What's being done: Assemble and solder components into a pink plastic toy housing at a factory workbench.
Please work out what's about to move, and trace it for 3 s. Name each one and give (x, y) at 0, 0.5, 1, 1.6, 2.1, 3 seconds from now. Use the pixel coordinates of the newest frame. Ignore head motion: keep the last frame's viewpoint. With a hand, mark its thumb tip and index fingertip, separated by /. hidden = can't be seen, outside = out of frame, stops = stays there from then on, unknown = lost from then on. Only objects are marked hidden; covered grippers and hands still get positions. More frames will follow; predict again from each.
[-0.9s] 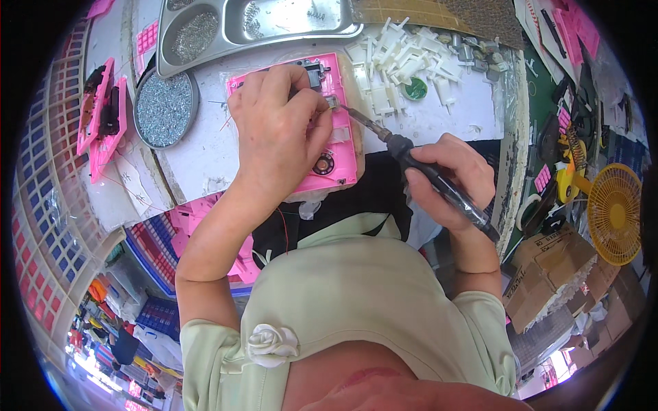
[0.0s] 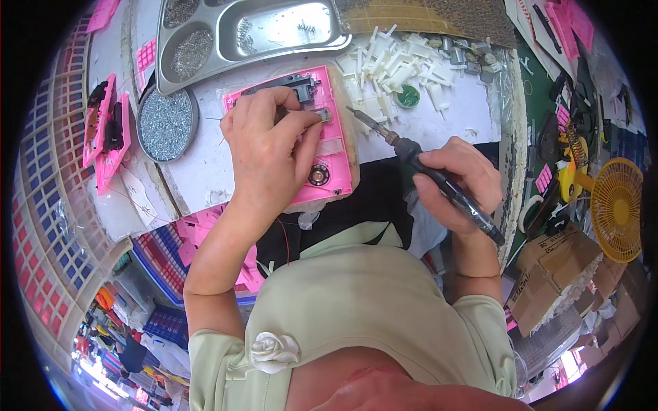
black soldering iron: (427, 170) (408, 159) (397, 168) (411, 170) (418, 150) (303, 84)
thin red wire: hidden hidden hidden hidden (254, 122) (273, 111)
left hand: (312, 130)/(312, 122) (309, 122)/(311, 112) (309, 124)/(312, 113) (314, 124)/(313, 115) (238, 141)/(236, 131) (273, 121)/(277, 114)
right hand: (413, 172)/(424, 154) (395, 165)/(403, 147) (385, 171)/(392, 156) (400, 170)/(408, 156) (408, 156)/(419, 138) (287, 110)/(266, 65)

